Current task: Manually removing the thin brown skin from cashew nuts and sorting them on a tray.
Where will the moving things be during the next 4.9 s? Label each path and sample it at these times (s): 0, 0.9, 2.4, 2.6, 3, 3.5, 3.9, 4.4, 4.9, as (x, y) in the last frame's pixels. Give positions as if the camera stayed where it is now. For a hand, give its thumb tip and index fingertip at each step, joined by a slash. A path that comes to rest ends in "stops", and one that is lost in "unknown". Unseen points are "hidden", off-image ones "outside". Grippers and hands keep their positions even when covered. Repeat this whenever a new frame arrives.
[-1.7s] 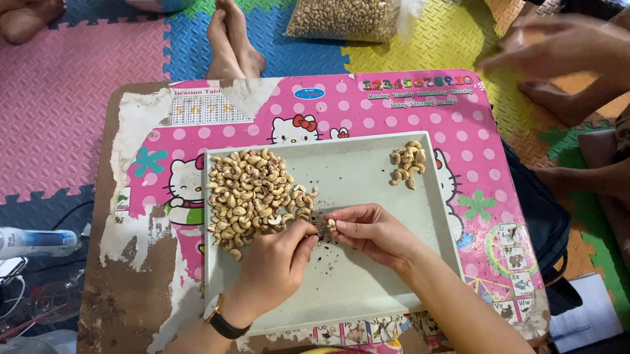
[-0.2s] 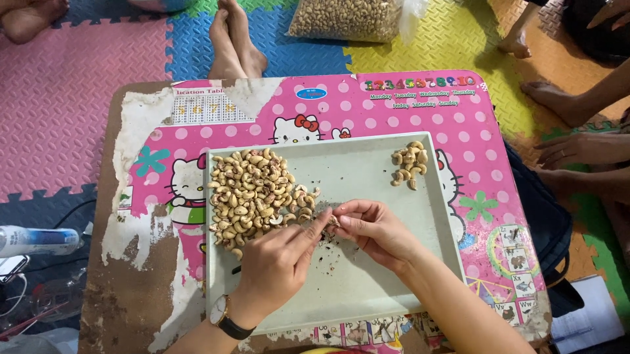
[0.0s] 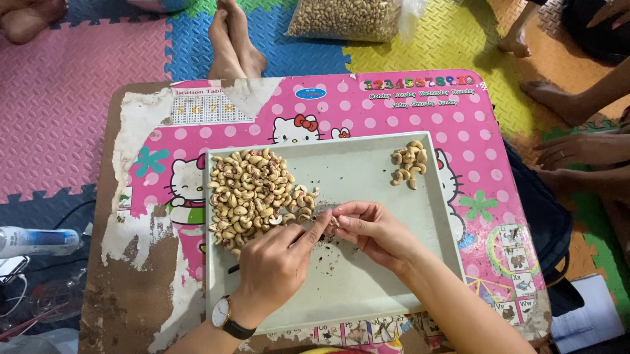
left hand: (303, 237)/(327, 209) (307, 237)/(326, 207) (306, 238)/(330, 215) (306, 238)/(330, 215) (310, 239)/(330, 211) (306, 242)/(333, 214) (303, 240)/(331, 217) (309, 231)/(312, 216) (311, 241)/(331, 214)

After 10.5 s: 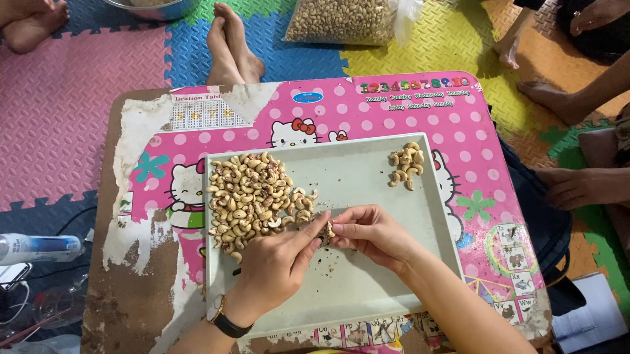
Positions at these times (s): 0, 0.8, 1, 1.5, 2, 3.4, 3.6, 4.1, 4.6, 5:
small black-handled peeling knife: (237, 271) (235, 270) (235, 269) (240, 273) (236, 268) (236, 275) (235, 276) (237, 273) (236, 276) (273, 255)
left hand: (314, 240)/(327, 209) (313, 239)/(328, 210) (309, 240)/(328, 211) (311, 241)/(327, 206) (310, 242)/(327, 209) (304, 246)/(328, 213) (308, 247)/(329, 213) (303, 249)/(333, 219) (307, 250)/(334, 226) (306, 239)/(318, 219)

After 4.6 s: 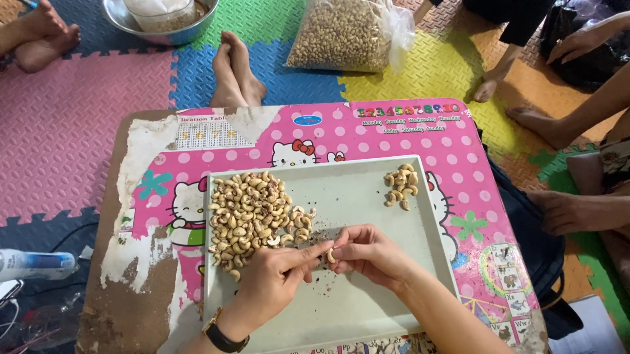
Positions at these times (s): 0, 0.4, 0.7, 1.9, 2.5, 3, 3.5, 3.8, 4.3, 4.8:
small black-handled peeling knife: (236, 292) (273, 272) (294, 260) (238, 293) (238, 291) (237, 290) (238, 293) (258, 285) (291, 271) (293, 274)
left hand: (306, 266)/(333, 243) (306, 256)/(318, 236) (310, 257)/(307, 253) (306, 265)/(329, 234) (311, 263)/(329, 231) (304, 262)/(328, 231) (307, 263)/(330, 232) (306, 263)/(330, 234) (310, 262)/(326, 227) (313, 260)/(328, 228)
right hand: (338, 253)/(338, 251) (338, 243)/(329, 241) (335, 247)/(329, 242) (338, 246)/(335, 244) (336, 246)/(332, 243) (338, 246)/(335, 242) (336, 247)/(334, 243) (336, 247)/(335, 245) (336, 248)/(330, 236) (337, 247)/(329, 238)

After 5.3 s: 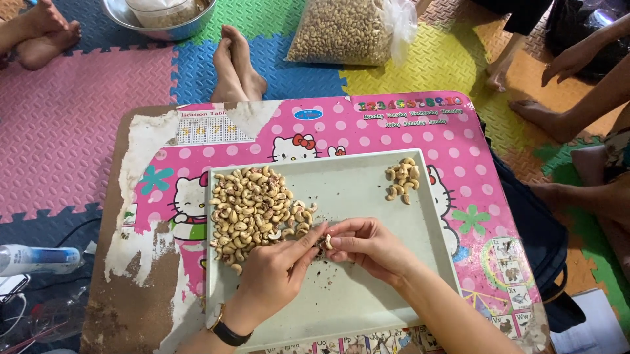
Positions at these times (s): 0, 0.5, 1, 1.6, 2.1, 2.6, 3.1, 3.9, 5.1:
small black-handled peeling knife: (291, 269) (290, 269) (293, 270) (292, 265) (240, 286) hidden hidden hidden hidden

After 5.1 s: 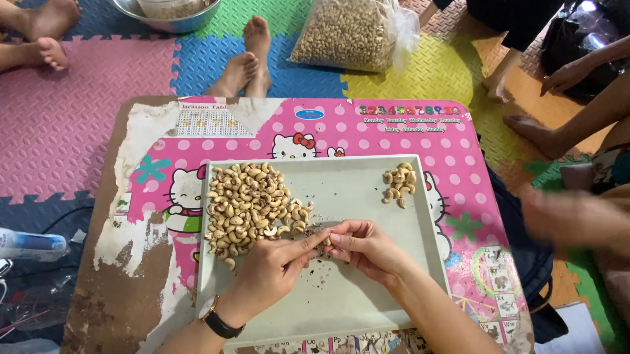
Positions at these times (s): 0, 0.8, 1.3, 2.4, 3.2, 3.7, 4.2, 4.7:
small black-handled peeling knife: hidden hidden hidden hidden (232, 288) (231, 283) (231, 278) (230, 273)
left hand: (304, 259)/(329, 229) (306, 248)/(305, 241) (310, 253)/(323, 219) (306, 254)/(321, 218) (302, 252)/(324, 223) (306, 253)/(326, 222) (297, 243)/(313, 212) (300, 252)/(323, 223)
right hand: (336, 239)/(331, 233) (339, 235)/(333, 226) (333, 238)/(333, 232) (332, 238)/(326, 227) (331, 239)/(329, 234) (333, 238)/(330, 234) (334, 233)/(322, 224) (334, 237)/(324, 227)

